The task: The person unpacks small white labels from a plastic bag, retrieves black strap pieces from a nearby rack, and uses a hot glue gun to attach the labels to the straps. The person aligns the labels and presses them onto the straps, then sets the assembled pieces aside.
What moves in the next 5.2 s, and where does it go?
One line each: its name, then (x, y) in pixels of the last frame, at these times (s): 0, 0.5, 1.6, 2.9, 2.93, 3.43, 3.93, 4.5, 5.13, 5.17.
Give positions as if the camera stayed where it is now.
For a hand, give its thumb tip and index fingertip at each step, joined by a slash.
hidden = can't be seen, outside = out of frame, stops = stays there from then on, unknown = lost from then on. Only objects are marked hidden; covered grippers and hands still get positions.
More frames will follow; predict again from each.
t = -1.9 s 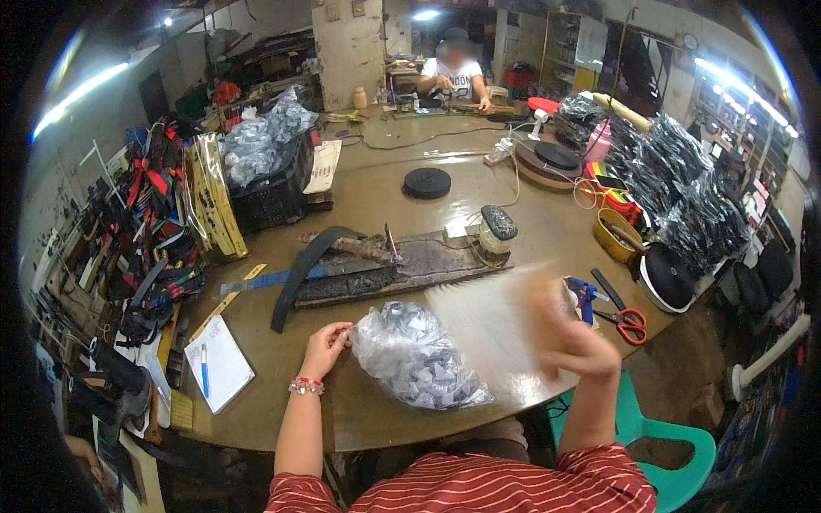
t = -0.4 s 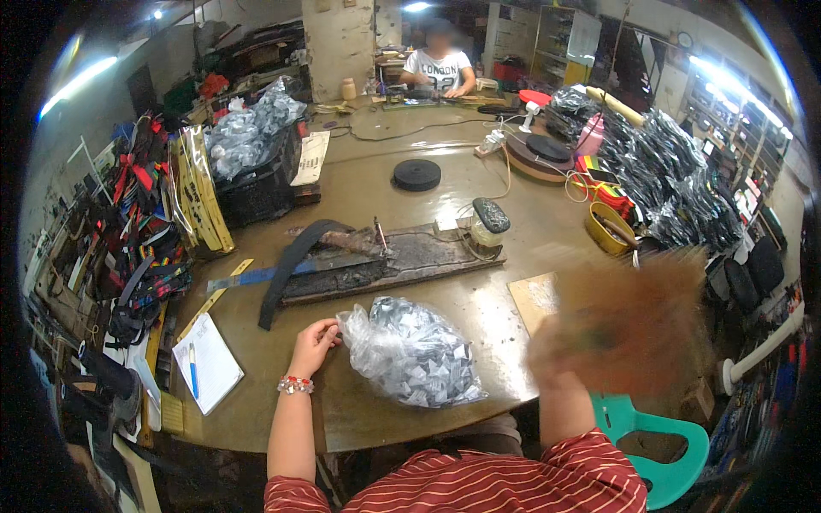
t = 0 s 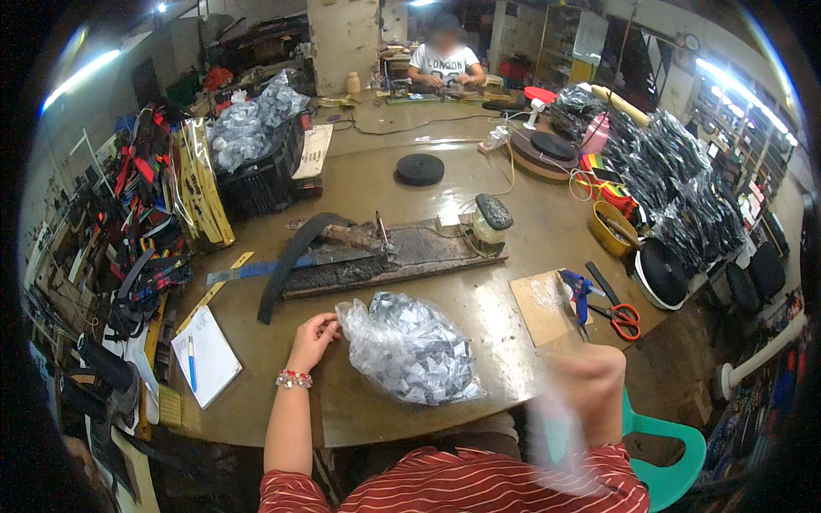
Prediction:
brown and white cardboard sheet: (562, 430) (682, 367) (458, 313) (554, 365) (647, 343) (468, 313) (422, 343) (464, 394) (445, 367) (439, 377)
right hand: (548, 387)/(522, 354) (554, 375)/(543, 343) (538, 333)/(518, 294) (526, 364)/(512, 301) (520, 368)/(506, 307) (510, 352)/(498, 295) (496, 370)/(478, 310) (514, 401)/(475, 354) (509, 364)/(493, 338) (518, 366)/(503, 340)

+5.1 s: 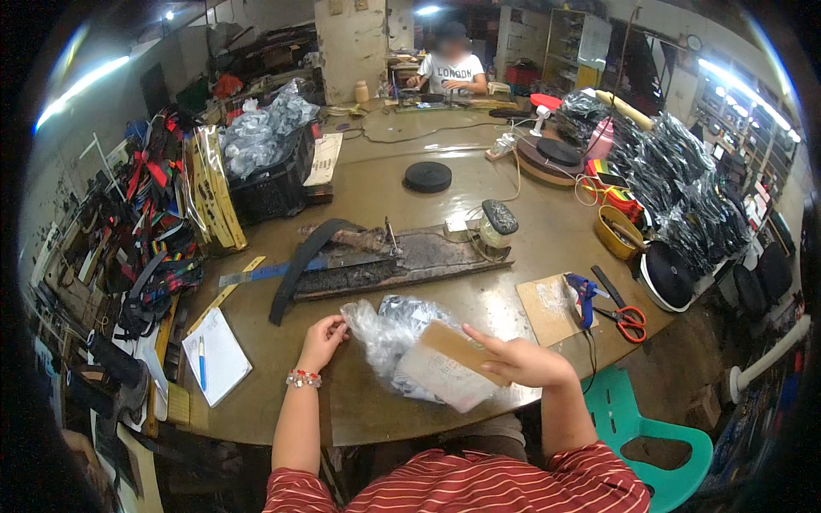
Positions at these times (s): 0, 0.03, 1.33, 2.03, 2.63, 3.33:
brown and white cardboard sheet: (452, 366) (445, 375) (446, 335) (353, 394) (557, 191) (398, 395)
left hand: (344, 327)/(345, 321) (344, 327)/(345, 321) (342, 327)/(344, 322) (340, 323)/(342, 318) (339, 328)/(341, 318) (305, 329)/(329, 314)
right hand: (513, 363)/(498, 338) (522, 364)/(507, 338) (470, 353)/(449, 305) (428, 376)/(380, 317) (405, 310)/(374, 274) (406, 382)/(411, 373)

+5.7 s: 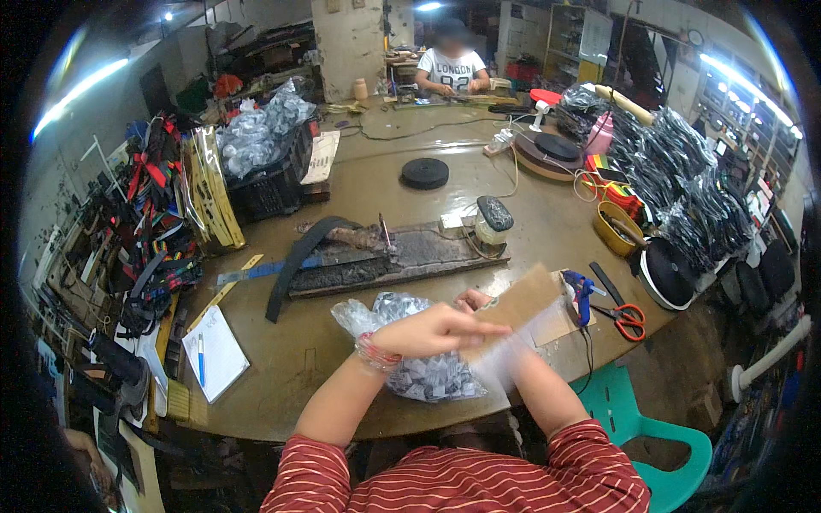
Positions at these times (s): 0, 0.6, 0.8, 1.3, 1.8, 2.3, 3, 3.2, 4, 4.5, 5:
brown and white cardboard sheet: (516, 323) (473, 396) (434, 375) (390, 401) (324, 413) (434, 379) (426, 414) (454, 413) (191, 341) (511, 331) (451, 347)
left hand: (474, 344)/(502, 331) (434, 383)/(458, 377) (394, 376)/(407, 367) (376, 391)/(402, 376) (277, 335)/(261, 341) (405, 386)/(403, 392) (380, 421)/(405, 403) (403, 412)/(420, 398) (360, 381)/(385, 371) (450, 344)/(471, 304) (392, 361)/(417, 331)

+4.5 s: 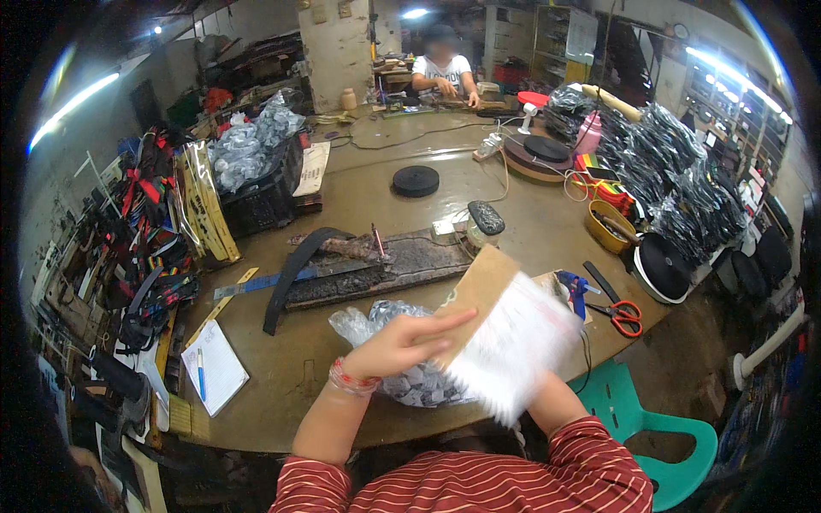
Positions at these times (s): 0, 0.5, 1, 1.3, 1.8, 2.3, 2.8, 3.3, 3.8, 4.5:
brown and white cardboard sheet: (507, 333) (449, 352) (177, 360) (353, 434) (467, 374) (452, 372) (654, 381) (582, 418) stops
clear plastic bag of labels: (410, 359) (410, 359) (410, 359) (410, 359) (410, 359) (410, 359) (425, 360) (408, 359) (398, 345) (408, 364)
left hand: (446, 349)/(465, 309) (389, 368)/(413, 338) (369, 399)/(390, 389) (355, 406)/(366, 410) (330, 360)/(345, 325) (303, 319)/(308, 306) (318, 327)/(322, 312) (331, 326)/(337, 315) (351, 348)/(369, 334) (410, 380)/(411, 346)
right hand: (457, 309)/(460, 306) (451, 311)/(452, 309) (453, 311)/(454, 309) (454, 310)/(455, 308) (510, 357)/(474, 309) (479, 375)/(461, 339) (638, 397)/(640, 396) (650, 319)/(654, 305) (459, 353)/(440, 343) (439, 372)/(446, 342)

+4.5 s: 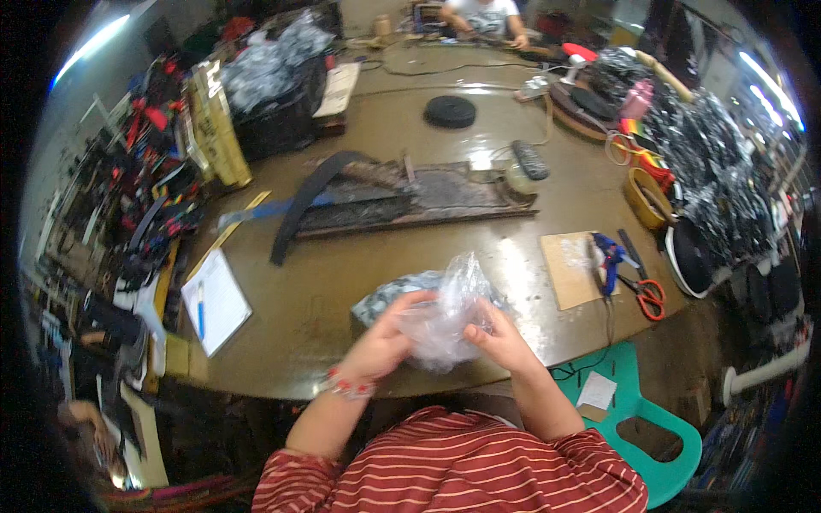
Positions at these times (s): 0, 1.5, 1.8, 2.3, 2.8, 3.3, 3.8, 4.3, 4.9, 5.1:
clear plastic bag of labels: (434, 314) (434, 306) (449, 304) (436, 297) (424, 309) (430, 306) stops
white printed label strip: hidden hidden hidden hidden hidden hidden (429, 255) (425, 185) (412, 177) (413, 178)
left hand: (432, 332)/(436, 292) (364, 303)/(369, 289) (418, 338)/(412, 306) (405, 309)/(399, 278) (381, 340)/(379, 285) (411, 266)/(403, 262) (375, 262)/(367, 266) (408, 177)/(405, 186) (399, 170)/(394, 177) (399, 172)/(393, 180)
right hand: (462, 323)/(472, 290) (510, 277)/(502, 266) (468, 339)/(477, 336) (479, 290)/(481, 265) (461, 330)/(479, 312) (472, 310)/(470, 276) (501, 248)/(491, 245) (440, 186)/(447, 189) (425, 173)/(433, 179) (427, 173)/(435, 181)

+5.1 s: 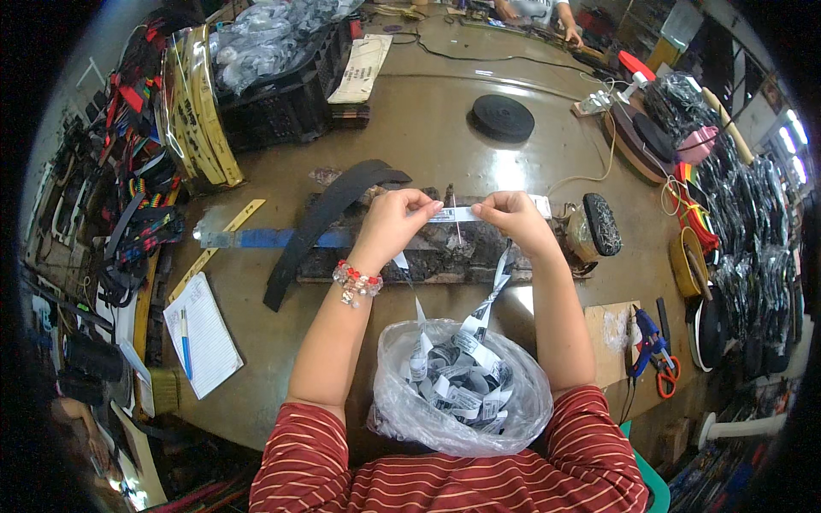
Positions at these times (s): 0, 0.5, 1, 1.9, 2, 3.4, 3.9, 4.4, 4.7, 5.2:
clear plastic bag of labels: (459, 387) (459, 387) (459, 387) (459, 387) (459, 387) (459, 387) (471, 399) (447, 363) (458, 392) (470, 399)
small white cut label: hidden hidden hidden (485, 232) (485, 231) (486, 231) (485, 231) (496, 262) stops
left hand: (439, 207)/(428, 212) (448, 204)/(441, 210) (431, 209)/(420, 211) (442, 208)/(434, 210) (440, 208)/(431, 208) (441, 213)/(433, 212) (493, 395)/(499, 379) (370, 399)/(382, 349) (361, 436)/(409, 406) (363, 496)/(259, 355)
right hand: (474, 211)/(481, 220) (479, 210)/(492, 210) (481, 211)/(493, 221) (468, 214)/(475, 220) (468, 214)/(475, 220) (478, 223)/(489, 225) (508, 227)/(516, 216) (531, 366)/(523, 345) (593, 380)/(596, 358) (630, 497)/(699, 383)

